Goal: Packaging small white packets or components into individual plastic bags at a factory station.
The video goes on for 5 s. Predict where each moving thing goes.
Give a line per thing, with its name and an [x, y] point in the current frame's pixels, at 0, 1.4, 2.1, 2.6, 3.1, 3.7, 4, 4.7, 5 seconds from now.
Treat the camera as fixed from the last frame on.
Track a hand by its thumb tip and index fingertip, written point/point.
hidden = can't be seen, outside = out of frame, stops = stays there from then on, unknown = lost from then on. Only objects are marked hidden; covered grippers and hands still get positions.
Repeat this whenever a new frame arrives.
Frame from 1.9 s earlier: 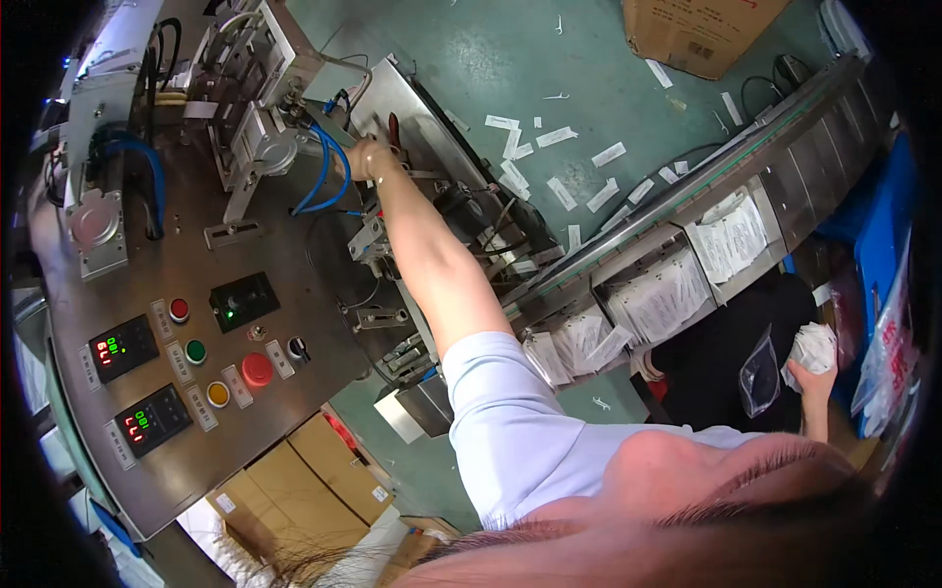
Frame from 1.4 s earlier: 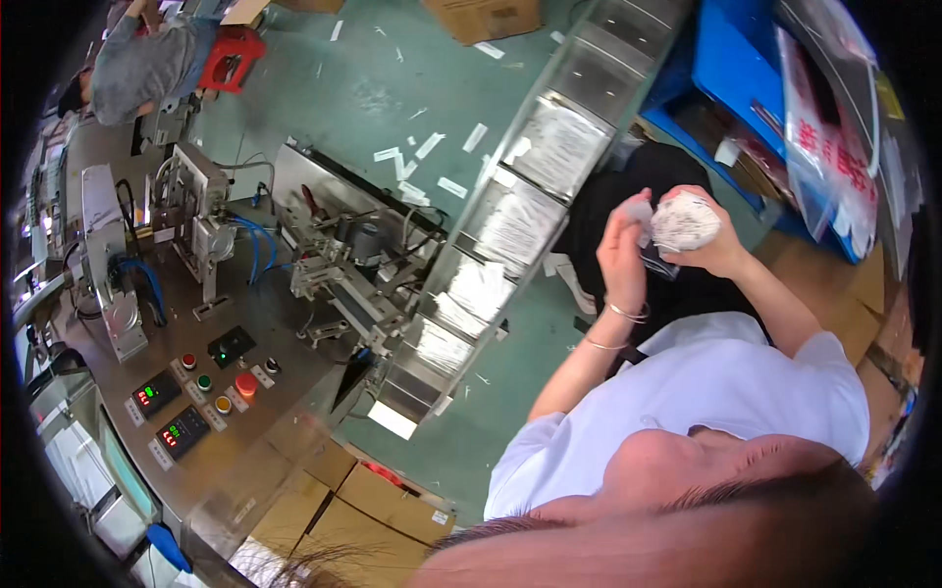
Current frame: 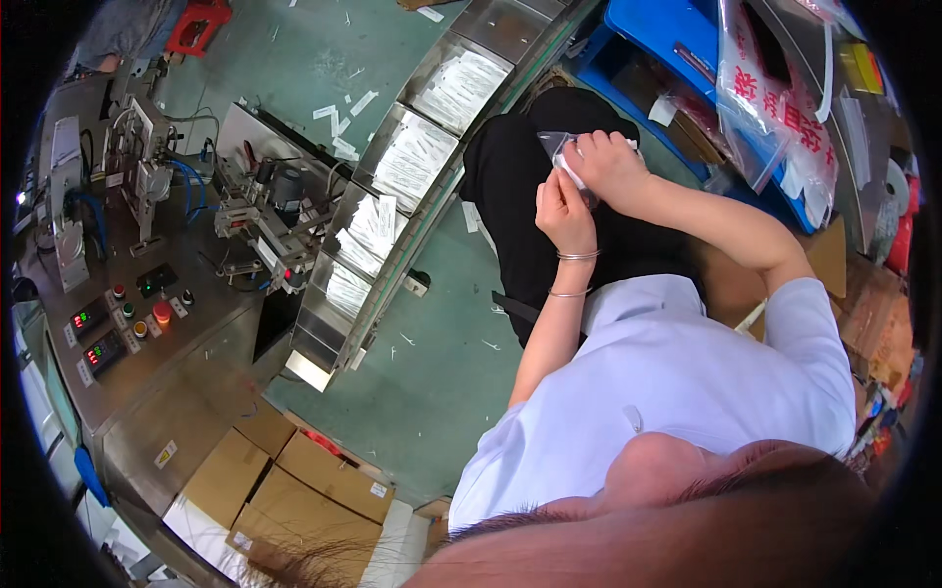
bundle of white packets: [575, 166] [572, 194] [598, 208] stops
clear plastic bag: [565, 156] [575, 178] [597, 204] stops
bundle of white packets: [459, 88] [459, 88] [461, 92] [451, 103] [455, 117] [521, 35] [680, 9] [689, 17] [695, 28]
left hand: [568, 173]/[572, 171] [629, 211]/[620, 164] [469, 117]/[452, 117] [467, 116]/[438, 114] [469, 116]/[436, 123] [557, 74]/[508, 56] outside outside outside/[682, 7]
right hand: [591, 172]/[578, 148] [613, 193]/[611, 182] [456, 103]/[489, 59] [437, 102]/[467, 94] [435, 129]/[443, 121] [522, 63]/[512, 38] [662, 26]/outside [669, 45]/[697, 4] [672, 48]/[684, 11]

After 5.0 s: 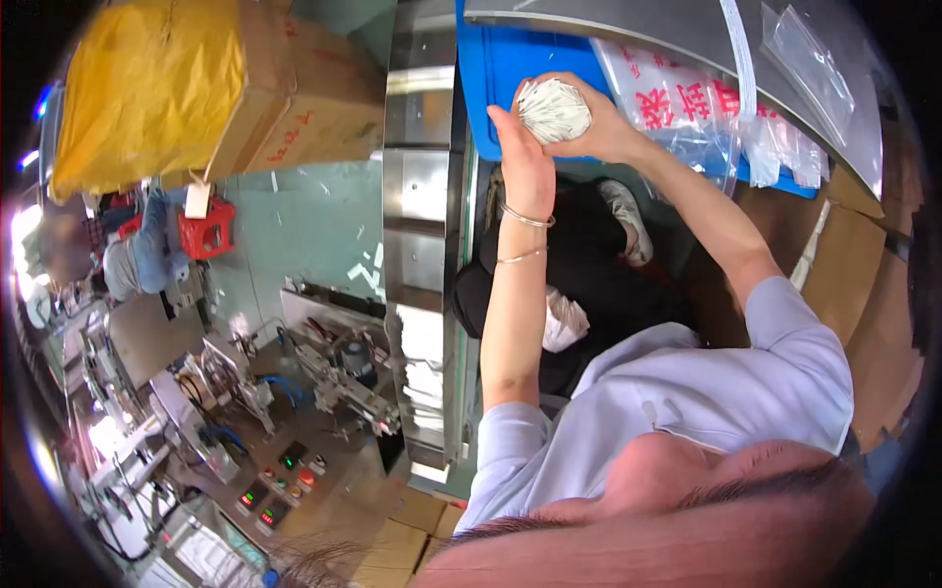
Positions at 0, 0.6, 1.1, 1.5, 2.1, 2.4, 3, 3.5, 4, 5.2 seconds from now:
clear plastic bag: [564, 319] [564, 319] [548, 310] [542, 316] [543, 311] [541, 313] [548, 317] [597, 309] [565, 334] [561, 311]
bundle of white packets: [553, 110] [531, 301] [562, 336] [553, 316] [550, 308] hidden hidden hidden hidden hidden
left hand: [494, 104]/[533, 80] [502, 295]/[506, 262] [573, 323]/[570, 324] [562, 336]/[564, 332] [565, 330]/[563, 335] [566, 317]/[552, 322] [576, 335]/[545, 333] [599, 329]/[579, 299] [582, 337]/[548, 312] [587, 309]/[532, 307]
right hand: [548, 149]/[539, 81] [535, 309]/[522, 264] [585, 345]/[554, 314] [578, 307]/[559, 302] [571, 300]/[554, 292] [571, 313]/[549, 305] [558, 312]/[548, 300] [557, 341]/[551, 295] [552, 335]/[540, 295] [580, 301]/[581, 301]

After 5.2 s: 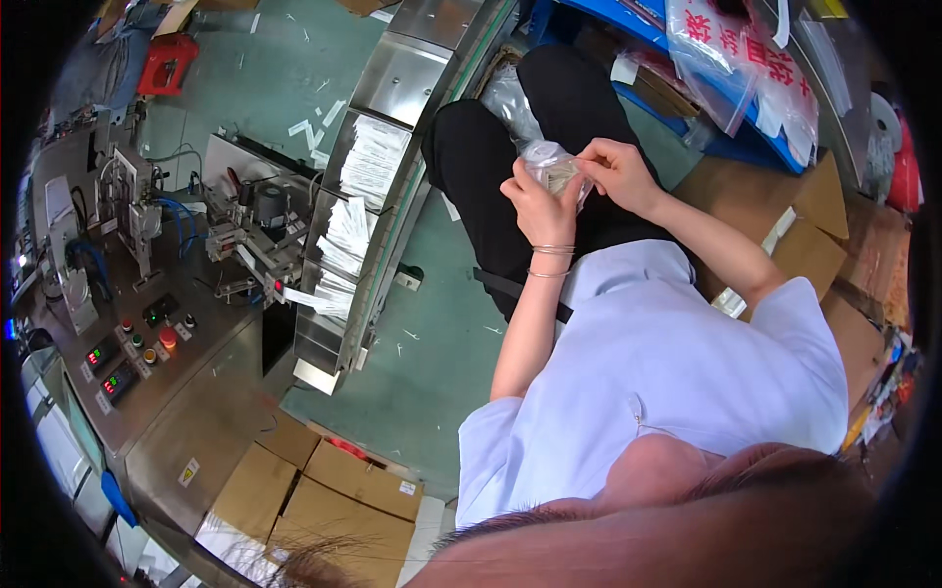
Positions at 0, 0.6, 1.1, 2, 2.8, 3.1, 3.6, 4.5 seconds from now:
left hand: [581, 180]/[521, 160] [541, 156]/[524, 146] [550, 168]/[534, 161] [548, 166]/[534, 162] [545, 164]/[527, 158] [541, 171]/[527, 167] [534, 149]/[523, 152] [517, 141]/[511, 139]
right hand: [581, 162]/[581, 165] [573, 134]/[571, 140] [583, 168]/[571, 161] [568, 166]/[562, 158] [624, 53]/[615, 53] unknown

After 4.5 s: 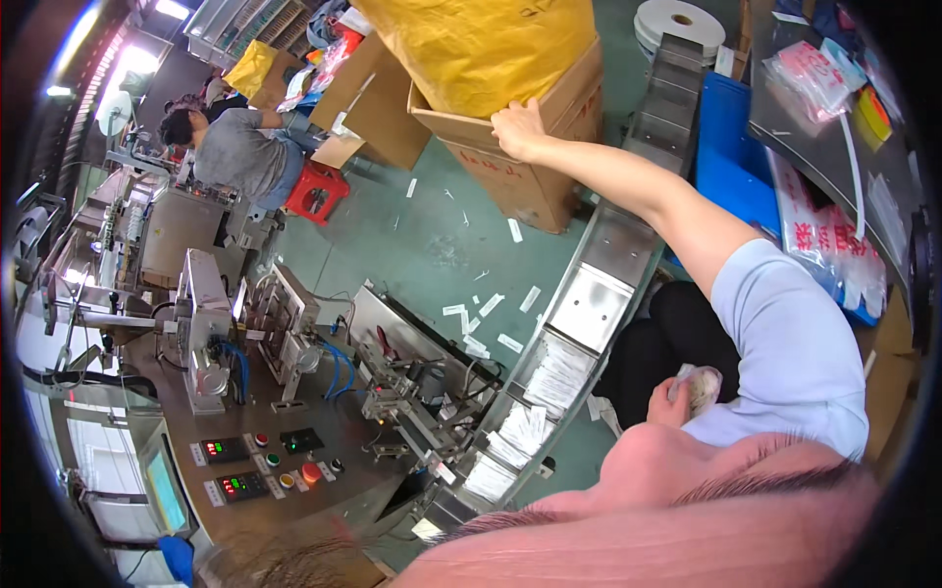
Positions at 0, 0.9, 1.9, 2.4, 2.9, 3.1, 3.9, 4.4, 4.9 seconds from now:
clear plastic bag: [701, 387] [701, 391] [674, 363] [677, 355] [673, 354] [671, 353] [677, 357] [679, 342] [677, 340]
large yellow sack: [478, 51] hidden [465, 49] [465, 49] [498, 5] outside [590, 44] stops
left hand: [668, 364]/[661, 361] [678, 390]/[675, 380] [655, 343]/[651, 335] [607, 131]/[579, 108] [551, 74]/[541, 61] [547, 42]/[533, 33] [669, 347]/[653, 325] [655, 299]/[653, 299] [646, 304]/[641, 297]
right hand: [495, 136]/[505, 133] [730, 379]/[731, 375] [692, 386]/[692, 381] [690, 388]/[695, 386] unknown

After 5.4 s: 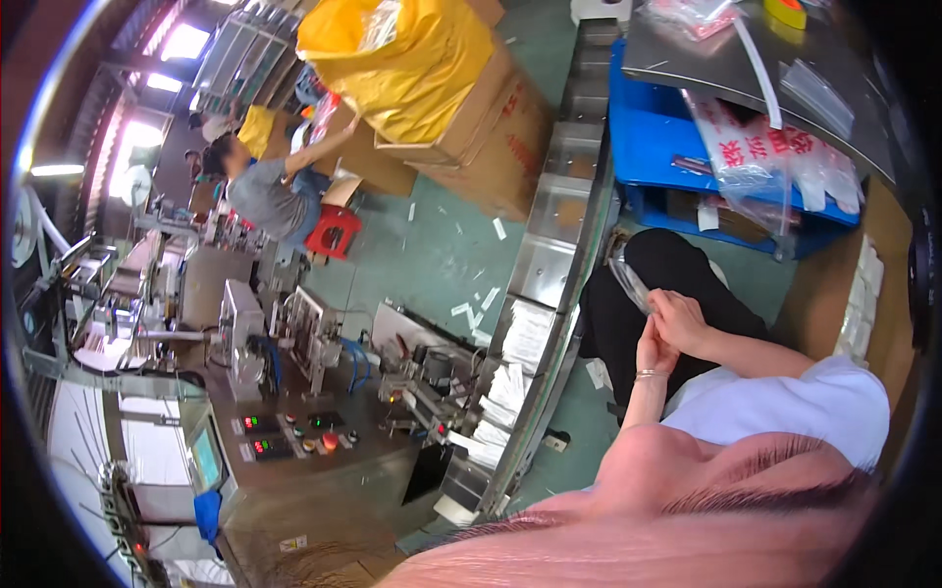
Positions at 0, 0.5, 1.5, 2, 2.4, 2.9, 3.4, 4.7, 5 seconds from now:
clear plastic bag: [630, 281] [635, 283] [631, 277] [648, 292] [647, 292] [667, 265] [682, 270] [854, 389] [843, 405]
left hand: [653, 314]/[666, 307] [664, 311]/[673, 298] [658, 312]/[665, 310] [662, 314]/[669, 315] [667, 316]/[673, 317] [624, 288]/[622, 282] [645, 272]/[638, 254] [657, 295]/[648, 289] [658, 339]/[656, 336]
right hand: [661, 309]/[657, 298] [660, 305]/[649, 287] [640, 274]/[633, 253] [629, 255]/[621, 235] [633, 259]/[631, 236] [701, 247]/[699, 241] [704, 267]/[700, 228] [848, 392]/[861, 391] [841, 405]/[847, 411]

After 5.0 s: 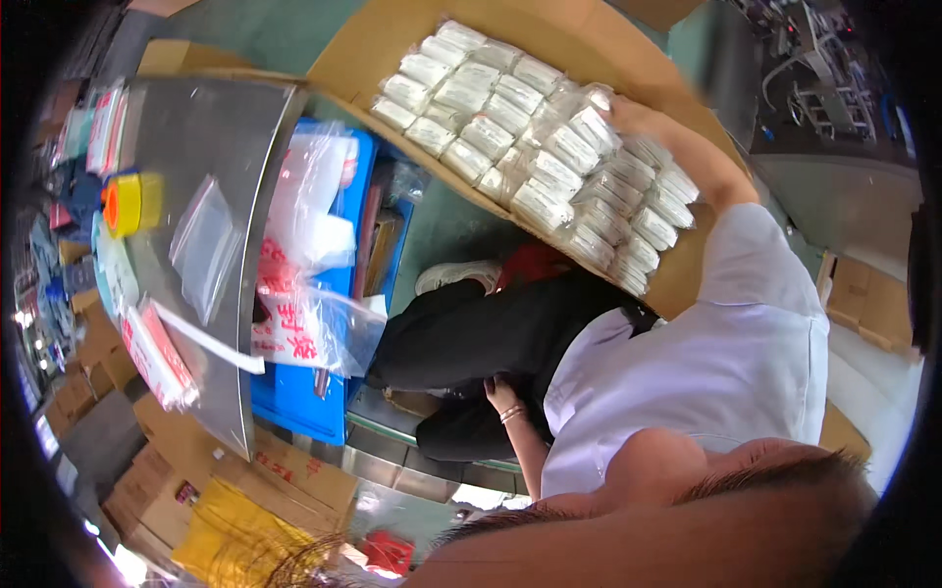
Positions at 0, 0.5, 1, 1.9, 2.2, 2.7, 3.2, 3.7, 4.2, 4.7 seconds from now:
clear plastic bag: hidden hidden hidden [456, 389] [471, 442] [467, 435] [467, 444] [474, 445] [470, 443] [480, 432]
left hand: [493, 372]/[490, 369] [501, 330]/[504, 331] [486, 350]/[501, 349] [477, 398]/[484, 391] [485, 430]/[486, 424] [470, 420]/[477, 416] [477, 431]/[483, 420] [477, 438]/[486, 430] [493, 442]/[503, 435] [495, 435]/[500, 429]
right hand: [594, 108]/[602, 91] [499, 239]/[493, 221] [544, 121]/[537, 119] [441, 379]/[435, 376] [478, 432]/[475, 428] [463, 422]/[466, 419] [470, 438]/[469, 432] [475, 442]/[472, 438] [449, 431]/[443, 435] [476, 461]/[463, 466]

